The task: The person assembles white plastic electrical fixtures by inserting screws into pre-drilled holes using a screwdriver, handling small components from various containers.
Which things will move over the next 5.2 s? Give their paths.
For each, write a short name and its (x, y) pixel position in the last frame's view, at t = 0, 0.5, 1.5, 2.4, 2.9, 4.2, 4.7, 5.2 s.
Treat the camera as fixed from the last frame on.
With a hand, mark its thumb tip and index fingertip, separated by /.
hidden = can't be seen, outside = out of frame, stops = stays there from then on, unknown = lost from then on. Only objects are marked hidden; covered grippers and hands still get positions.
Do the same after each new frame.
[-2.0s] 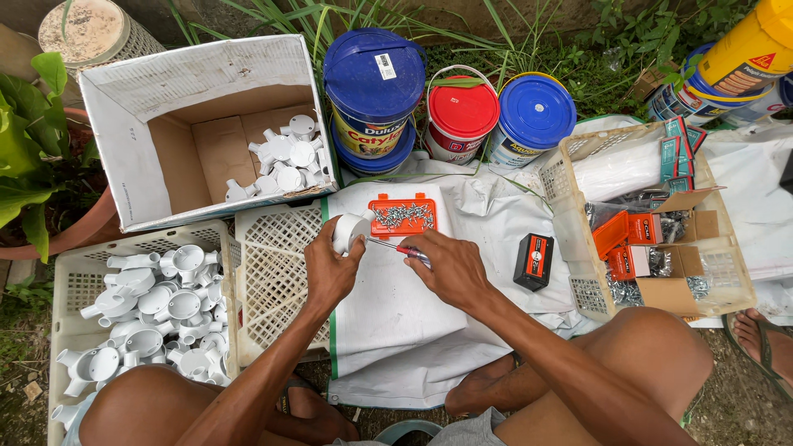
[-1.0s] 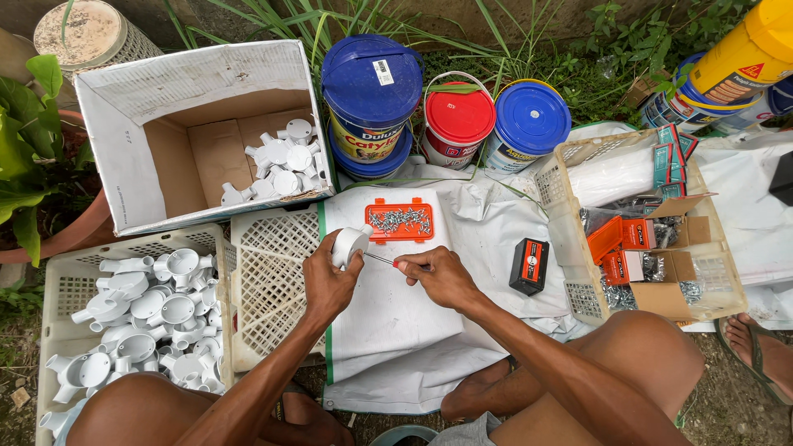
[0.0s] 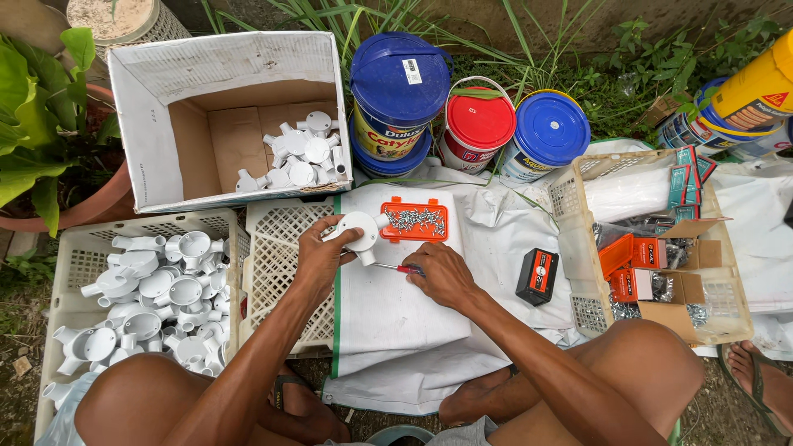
white plastic junction box with lid: (358, 232) (373, 250) (387, 268) stops
left hand: (362, 229)/(349, 219) (381, 253)/(375, 230) (393, 272)/(389, 252) stops
right hand: (411, 274)/(407, 266) (424, 230)/(421, 229) (391, 251)/(380, 247) (394, 266)/(379, 268) (391, 259)/(386, 261) (387, 262)/(377, 258) (387, 260)/(379, 256) (386, 256)/(381, 254)

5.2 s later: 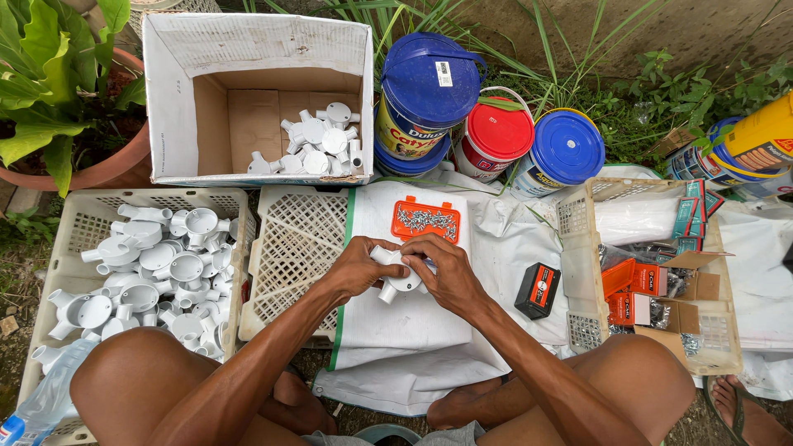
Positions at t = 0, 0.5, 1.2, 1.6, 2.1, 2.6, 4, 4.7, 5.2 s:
white plastic junction box with lid: (400, 273) (400, 272) (381, 247) (370, 225) (387, 229) (386, 231) (380, 243) (383, 245) (376, 244)
screwdriver with red and blue handle: (429, 261) (429, 261) (419, 259) (450, 250) (444, 256) (442, 257) (439, 254) (442, 260) (434, 258)
left hand: (409, 275)/(404, 257) (410, 275)/(404, 256) (388, 252)/(381, 232) (378, 235)/(369, 211) (398, 243)/(388, 221) (400, 243)/(388, 221) (393, 255)/(377, 234) (393, 256)/(378, 230) (386, 255)/(372, 232)
right hand: (405, 255)/(400, 253) (405, 255)/(401, 254) (436, 271)/(434, 257) (468, 268)/(465, 256) (450, 265)/(443, 250) (447, 266)/(441, 252) (445, 262)/(445, 247) (442, 276)/(453, 254) (437, 263)/(442, 260)

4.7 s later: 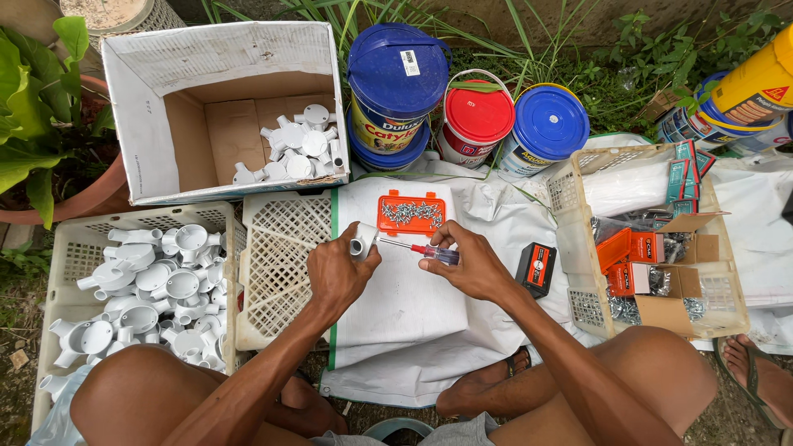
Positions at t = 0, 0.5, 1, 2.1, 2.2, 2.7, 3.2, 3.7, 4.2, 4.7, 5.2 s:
right hand: (424, 265)/(433, 242) (417, 253)/(423, 250) (424, 260)/(423, 244) (421, 251)/(420, 237) (420, 254)/(420, 241) (423, 263)/(426, 275) (420, 255)/(424, 239) (415, 251)/(415, 275) (410, 254)/(420, 240) (409, 249)/(417, 275) (414, 255)/(424, 243)

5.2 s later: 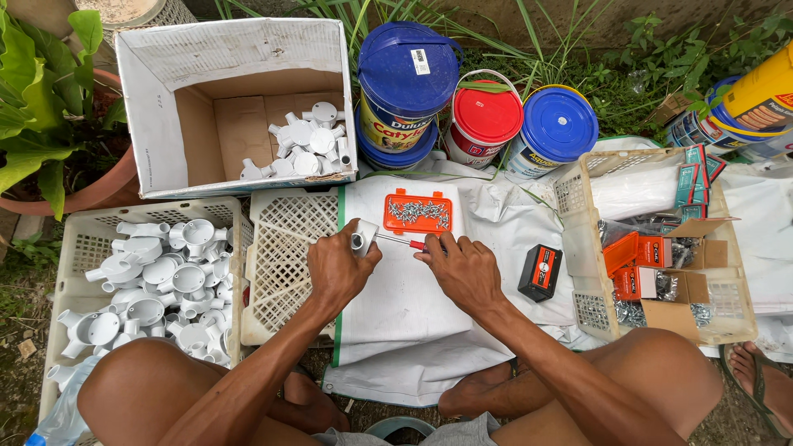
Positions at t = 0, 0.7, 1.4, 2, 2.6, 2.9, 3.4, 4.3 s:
white plastic junction box with lid: (363, 237) (363, 243) (363, 244) (329, 212) (276, 131) (291, 130) (294, 131) (296, 136)
screwdriver with red and blue handle: (416, 244) (413, 255) (411, 258) (411, 251) (390, 292) (396, 292) (392, 296) (396, 289)
left hand: (374, 248)/(359, 224) (373, 253)/(359, 229) (372, 254)/(360, 230) (335, 215)/(318, 199) (281, 124)/(263, 126) (299, 145)/(284, 136) (284, 143)/(288, 136) (204, 218)/(210, 220)
right hand: (421, 253)/(431, 241) (419, 255)/(431, 278) (417, 255)/(428, 281) (416, 257)/(424, 259) (401, 300)/(403, 286) (407, 295)/(404, 286) (403, 296)/(408, 287) (401, 304)/(397, 262)

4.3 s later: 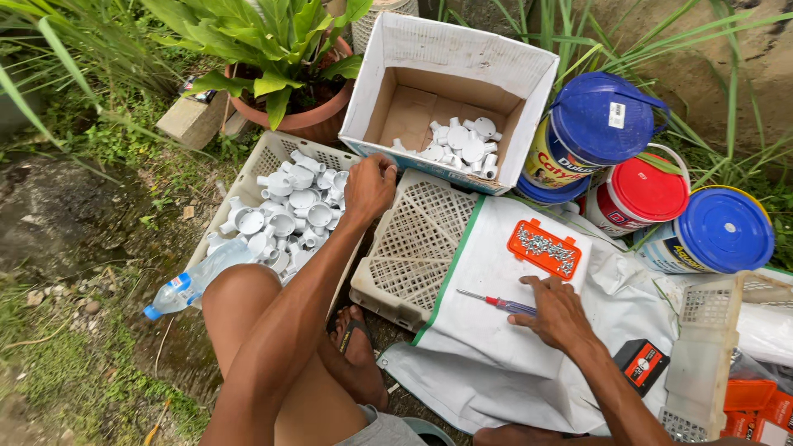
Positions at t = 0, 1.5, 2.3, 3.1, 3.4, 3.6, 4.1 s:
left hand: (392, 169)/(393, 172) (332, 199)/(330, 191) (492, 252)/(495, 241) (315, 238)/(321, 236) (325, 250)/(325, 257) (324, 255)/(326, 257) (325, 257)/(327, 260)
right hand: (513, 319)/(523, 280) (553, 309)/(566, 312) (561, 321)/(571, 313) (515, 344)/(535, 354) (487, 330)/(508, 336) (481, 322)/(500, 329) (485, 318)/(494, 318)

